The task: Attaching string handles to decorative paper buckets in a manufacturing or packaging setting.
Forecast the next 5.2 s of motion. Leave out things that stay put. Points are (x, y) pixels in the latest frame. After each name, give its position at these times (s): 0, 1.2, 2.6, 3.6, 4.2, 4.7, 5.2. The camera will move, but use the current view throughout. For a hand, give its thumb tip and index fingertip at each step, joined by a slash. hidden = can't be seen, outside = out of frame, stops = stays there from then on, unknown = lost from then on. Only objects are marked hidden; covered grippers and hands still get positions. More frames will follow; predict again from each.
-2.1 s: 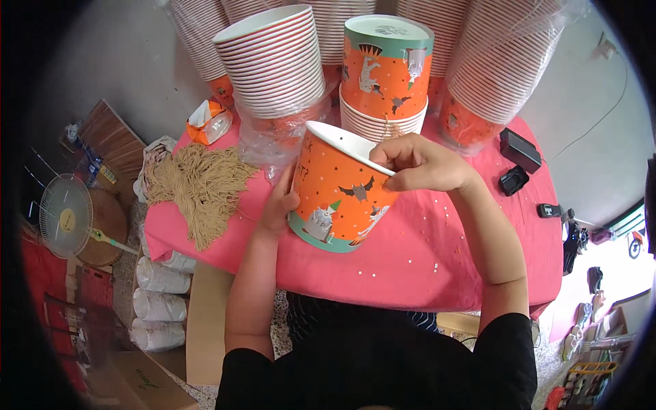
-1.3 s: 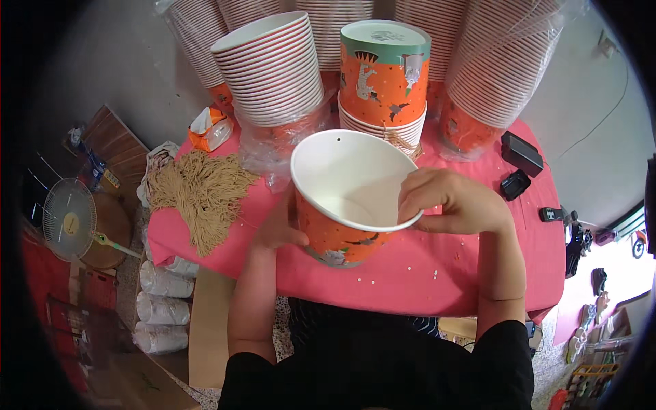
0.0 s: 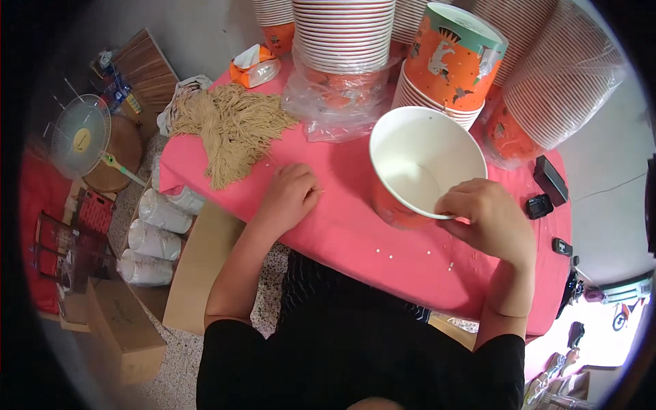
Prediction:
orange Halloween paper bucket: (422, 169) (435, 168) (453, 178) stops
piece of tan twine: (279, 166) (328, 186) (444, 194) (406, 193) (448, 189) (436, 178) (432, 174)
left hand: (318, 192)/(316, 187) (395, 204)/(390, 200) (361, 203)/(367, 194) (397, 154)/(406, 158) (433, 198)/(435, 186) (426, 187)/(426, 186) (417, 182)/(422, 183)
right hand: (447, 226)/(449, 213) (413, 200)/(410, 196) (509, 163)/(506, 148) (454, 204)/(450, 192) (457, 179)/(455, 168) (456, 161)/(454, 149) (449, 180)/(454, 171)

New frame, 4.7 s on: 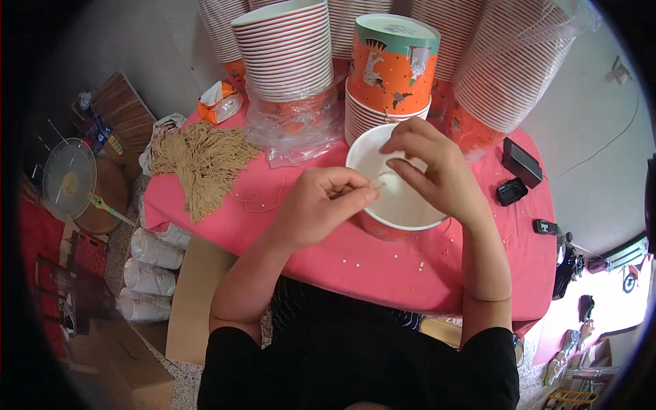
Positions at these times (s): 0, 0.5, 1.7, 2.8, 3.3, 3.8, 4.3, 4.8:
piece of tan twine: (379, 183) (374, 180) (384, 212) (378, 204) (380, 199) (395, 188) (386, 174) (384, 185)
left hand: (370, 193)/(373, 193) (361, 190)/(368, 190) (366, 202)/(366, 196) (352, 191)/(357, 189) (358, 193)/(364, 188) (354, 181)/(357, 176) (347, 183)/(347, 174) (379, 191)/(377, 178)
right hand: (396, 164)/(391, 153) (390, 183)/(391, 174) (377, 193)/(391, 188) (369, 201)/(369, 189) (378, 189)/(382, 181) (395, 176)/(395, 171) (402, 171)/(400, 167) (394, 184)/(393, 177)

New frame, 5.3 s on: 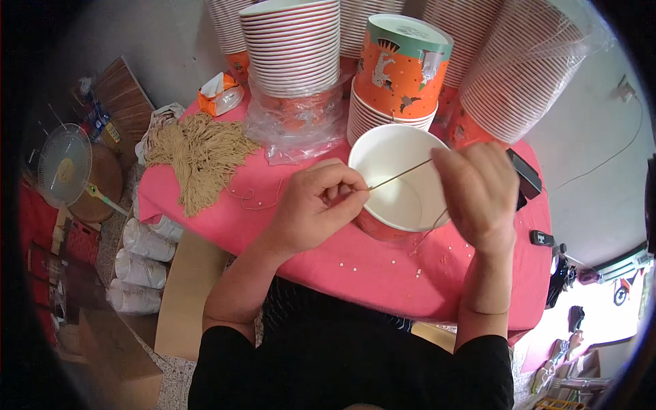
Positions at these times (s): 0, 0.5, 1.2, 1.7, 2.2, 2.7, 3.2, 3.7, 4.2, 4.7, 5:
orange Halloween paper bucket: (403, 182) (408, 183) (417, 224) (384, 199) (378, 191) (378, 191) (378, 191) (378, 191) (378, 191) (380, 190) (396, 187)
piece of tan twine: (420, 165) (442, 153) (470, 143) (446, 166) (407, 173) (408, 158) (368, 180) (368, 175) (373, 181) (384, 190) (397, 182)
left hand: (361, 196)/(360, 191) (352, 197)/(356, 189) (343, 216)/(358, 209) (327, 166)/(342, 164) (380, 211)/(392, 183) (316, 217)/(324, 217) (370, 212)/(369, 211) (369, 210)/(366, 212) (367, 217)/(360, 203) (364, 250)/(369, 235) (354, 263)/(369, 253)
right hand: (442, 179)/(442, 154) (476, 140)/(482, 132) (496, 135)/(505, 134) (462, 176)/(463, 163) (422, 177)/(422, 165) (444, 136)/(446, 124) (392, 211)/(383, 195) (384, 225)/(367, 186) (408, 203)/(406, 203) (411, 224)/(408, 225) (411, 240)/(409, 240)

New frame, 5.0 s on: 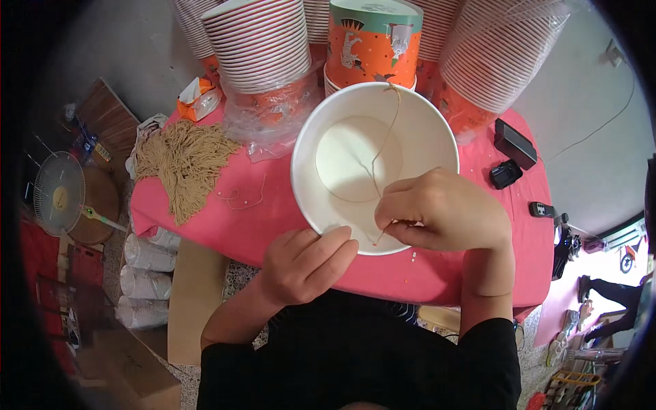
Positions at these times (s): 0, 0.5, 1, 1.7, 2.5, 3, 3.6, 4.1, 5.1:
orange Halloween paper bucket: (374, 169) (377, 171) (384, 172) (392, 176) (386, 174) stops
piece of tan twine: (374, 164) (370, 164) (383, 169) (407, 163) (367, 193) (365, 180) (351, 189) (377, 203) (355, 209)
left hand: (340, 253)/(352, 241) (341, 257)/(352, 247) (343, 241)/(355, 227) (362, 229)/(357, 222) (351, 184)/(354, 169) (351, 196)/(356, 195) (339, 190)/(347, 191) (342, 210)/(349, 209) (350, 214)/(346, 209)
right hand: (396, 223)/(393, 224) (394, 234)/(403, 232) (379, 232)/(380, 229) (378, 217)/(375, 216) (389, 187)/(386, 187) (386, 165)/(390, 150) (373, 199)/(372, 188) (395, 197)/(397, 189) (363, 205)/(365, 201)

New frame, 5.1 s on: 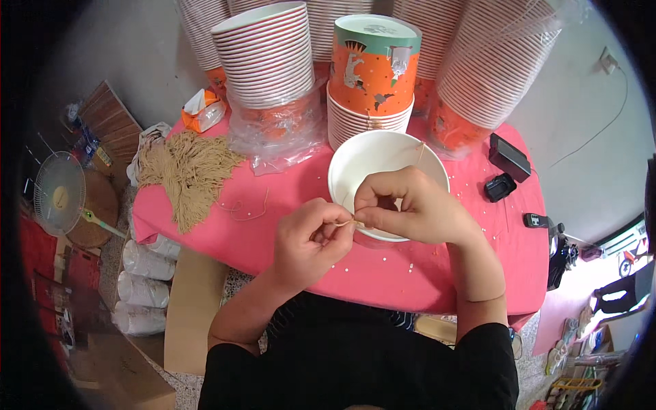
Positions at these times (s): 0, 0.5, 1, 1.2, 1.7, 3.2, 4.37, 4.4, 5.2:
piece of tan twine: (357, 221) (361, 214) (355, 211) (356, 214) (356, 214) (355, 205) (358, 209) (358, 209) (365, 210)
left hand: (352, 226)/(349, 221) (348, 219)/(343, 213) (345, 221)/(345, 213) (349, 217)/(345, 213) (342, 214)/(342, 210) (345, 210)/(348, 201) (346, 213)/(343, 210) (345, 213)/(343, 212) (355, 216)/(354, 204)
right hand: (364, 218)/(367, 215) (369, 209)/(369, 207) (364, 209)/(363, 206) (363, 212)/(364, 208) (361, 214)/(365, 204) (367, 208)/(365, 206) (372, 209)/(371, 205) (372, 210)/(372, 205) (378, 206)/(379, 203)

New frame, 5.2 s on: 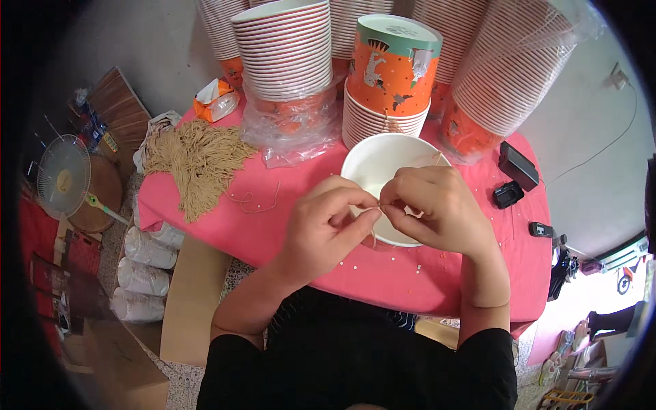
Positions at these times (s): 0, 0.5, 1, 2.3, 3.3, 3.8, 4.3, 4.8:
orange Halloween paper bucket: (397, 192) (397, 192) (403, 192) (404, 126) (395, 60) (395, 65) (387, 64) (376, 71)
piece of tan twine: (378, 208) (372, 211) (454, 166) hidden (388, 113) (388, 113) hidden hidden
left hand: (370, 214)/(369, 201) (361, 215)/(362, 211) (357, 225)/(359, 222) (307, 141)/(311, 133) (330, 168)/(333, 163) (333, 170)/(336, 165) (335, 172)/(337, 167) (339, 174)/(342, 168)
right hand: (393, 205)/(395, 202) (390, 210)/(388, 201) (471, 148)/(479, 143) (480, 118)/(491, 116) (430, 20)/(437, 42) (434, 8)/(450, 14) (364, 15)/(378, 29) (298, 1)/outside

